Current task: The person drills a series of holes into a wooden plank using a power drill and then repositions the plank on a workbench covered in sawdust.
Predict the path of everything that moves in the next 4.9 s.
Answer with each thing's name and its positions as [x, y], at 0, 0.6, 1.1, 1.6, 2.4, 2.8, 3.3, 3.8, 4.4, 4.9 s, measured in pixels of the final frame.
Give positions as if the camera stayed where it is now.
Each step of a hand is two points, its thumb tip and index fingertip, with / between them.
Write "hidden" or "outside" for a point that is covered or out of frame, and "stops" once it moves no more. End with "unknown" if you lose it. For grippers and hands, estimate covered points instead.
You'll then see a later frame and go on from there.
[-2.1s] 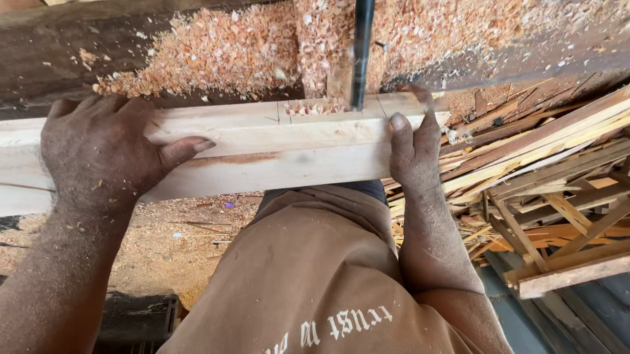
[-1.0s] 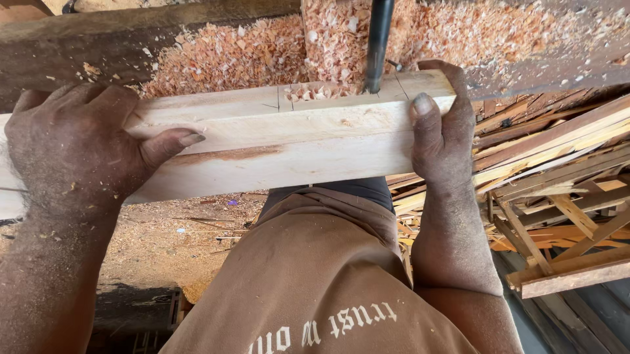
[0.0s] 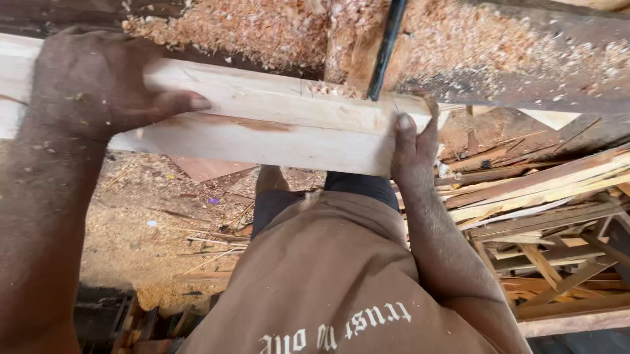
long pale wooden plank: [224, 115] [229, 110] [228, 106] [227, 117] [227, 118] [229, 99] [226, 100] [222, 94] [234, 115] [239, 105]
left hand: [194, 105]/[141, 65] [179, 117]/[136, 88] [182, 105]/[130, 81] [179, 122]/[139, 74] [189, 118]/[139, 78] [178, 98]/[132, 64] [177, 96]/[137, 59] [161, 85]/[119, 57] [185, 111]/[143, 82] [183, 100]/[134, 78]
right hand: [397, 105]/[419, 78] [403, 97]/[421, 71] [406, 97]/[421, 74] [393, 112]/[405, 88] [398, 117]/[407, 93] [408, 77]/[418, 57] [400, 89]/[416, 69] [395, 79]/[409, 53] [404, 113]/[411, 90] [421, 89]/[421, 73]

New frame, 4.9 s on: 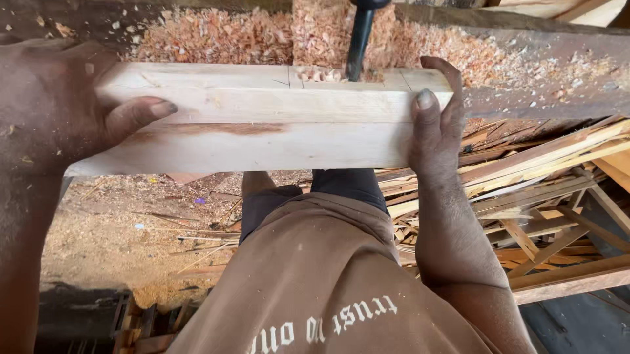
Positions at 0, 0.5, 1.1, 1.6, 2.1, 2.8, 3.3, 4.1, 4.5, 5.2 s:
long pale wooden plank: [226, 118] [223, 111] [225, 127] [225, 129] [220, 111] [207, 87] [192, 132] [189, 130] [199, 126] [204, 138]
left hand: [161, 111]/[99, 87] [163, 107]/[108, 67] [171, 127]/[116, 87] [174, 130]/[123, 79] [151, 107]/[113, 68] unknown
right hand: [428, 102]/[425, 74] [432, 92]/[436, 65] [410, 118]/[415, 91] [415, 124]/[418, 95] [429, 94]/[432, 65] [431, 59]/[440, 36] [378, 94]/[412, 45] [375, 134]/[394, 103] [390, 122]/[407, 87] [400, 134]/[410, 99]

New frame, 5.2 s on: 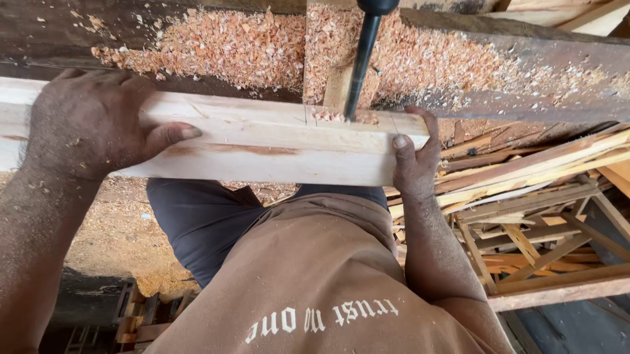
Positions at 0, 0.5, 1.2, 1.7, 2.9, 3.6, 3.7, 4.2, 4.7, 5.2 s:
long pale wooden plank: [222, 138] [226, 113] [232, 129] [226, 135] [243, 121] [238, 135] [240, 124] [236, 139] [239, 131] [234, 137]
left hand: [187, 133]/[136, 101] [185, 110]/[137, 81] [197, 125]/[144, 93] [201, 136]/[153, 89] [202, 117]/[151, 89] [212, 131]/[163, 99] [204, 117]/[155, 83] [213, 133]/[161, 96] [212, 126]/[161, 89] [211, 135]/[164, 96]
right hand: [399, 135]/[408, 106] [419, 103]/[426, 77] [416, 114]/[423, 87] [407, 132]/[412, 106] [430, 110]/[436, 84] [423, 123]/[427, 99] [430, 110]/[434, 87] [417, 137]/[419, 113] [431, 118]/[433, 94] [421, 133]/[421, 109]

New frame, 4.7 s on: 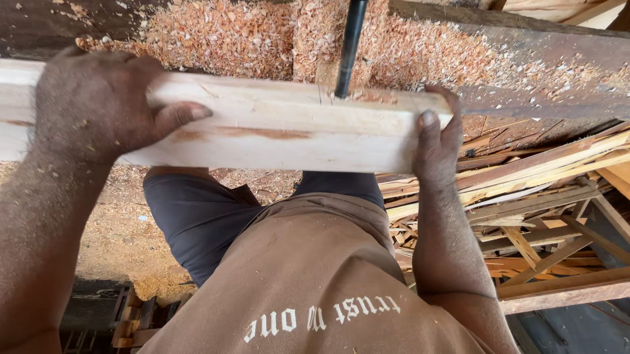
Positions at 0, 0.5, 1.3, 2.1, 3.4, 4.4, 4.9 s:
long pale wooden plank: [228, 122] [223, 129] [234, 115] [226, 119] [183, 109] [194, 129] [200, 118]
left hand: [200, 116]/[147, 78] [200, 125]/[151, 84] [191, 115]/[143, 70] [191, 125]/[154, 84] [88, 96]/[68, 47] [148, 127]/[108, 82] [137, 134]/[88, 78]
right hand: [428, 110]/[431, 87] [418, 127]/[419, 103] [437, 101]/[438, 81] [427, 111]/[429, 93] [347, 117]/[389, 70] [396, 127]/[422, 94] [401, 111]/[416, 87]

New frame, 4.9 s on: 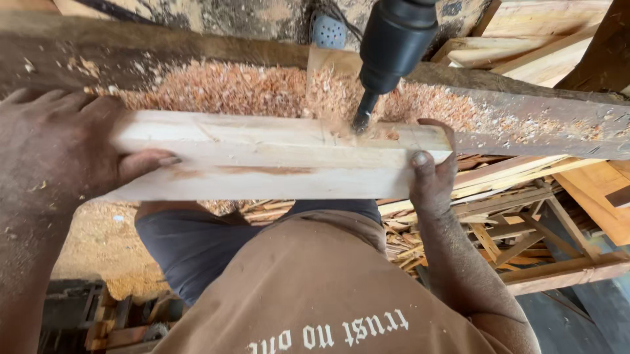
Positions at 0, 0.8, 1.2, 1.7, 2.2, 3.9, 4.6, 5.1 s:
long pale wooden plank: [231, 157] [231, 153] [242, 158] [224, 150] [247, 166] [254, 187] [275, 175] [332, 191]
left hand: [164, 171]/[112, 116] [145, 145]/[104, 113] [193, 159]/[141, 117] [134, 144]/[93, 118] [186, 161]/[131, 125] outside [79, 217]/[44, 199] [54, 210]/[14, 192]
right hand: [419, 154]/[425, 124] [402, 157]/[414, 125] [434, 155]/[438, 126] [392, 145]/[399, 117] [432, 161]/[438, 123] [435, 181]/[444, 168] [248, 180]/[278, 149] [468, 162]/[480, 141]

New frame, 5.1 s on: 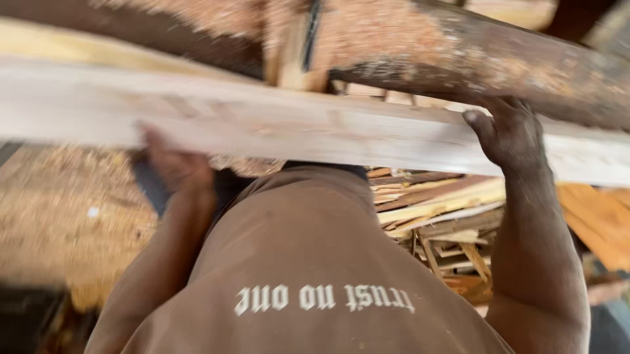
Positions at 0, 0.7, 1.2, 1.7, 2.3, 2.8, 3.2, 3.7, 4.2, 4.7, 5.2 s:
long pale wooden plank: [315, 128] [270, 141] [309, 135] [347, 132] [352, 119] [339, 120] [336, 119] [340, 110] [348, 114] [364, 121] [361, 117]
left hand: outside [163, 167]/[167, 157] unknown
right hand: [451, 108]/[461, 90] [438, 129]/[454, 111] [345, 126]/[370, 112] [418, 116]/[438, 99] [346, 101]/[368, 86] [340, 100]/[362, 84] [337, 97]/[360, 81] [340, 94]/[363, 78] [365, 77]/[372, 85] [379, 85]/[391, 74] [411, 121]/[433, 110]

